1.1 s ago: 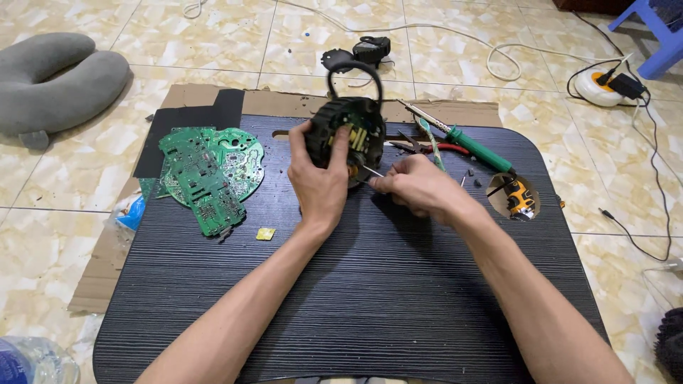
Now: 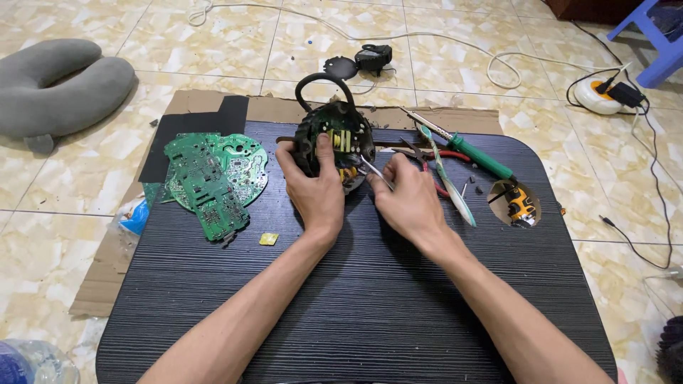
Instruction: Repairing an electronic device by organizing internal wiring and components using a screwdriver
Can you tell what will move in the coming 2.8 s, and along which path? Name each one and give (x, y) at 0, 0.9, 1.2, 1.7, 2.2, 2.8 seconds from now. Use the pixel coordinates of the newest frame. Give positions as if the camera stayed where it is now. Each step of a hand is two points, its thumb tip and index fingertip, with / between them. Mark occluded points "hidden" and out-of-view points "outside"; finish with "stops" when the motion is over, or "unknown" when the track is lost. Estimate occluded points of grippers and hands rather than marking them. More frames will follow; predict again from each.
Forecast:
left hand: (322, 135)/(305, 146) (340, 142)/(311, 134) (344, 141)/(321, 133) (337, 142)/(317, 139) (323, 138)/(308, 144) (348, 141)/(326, 139)

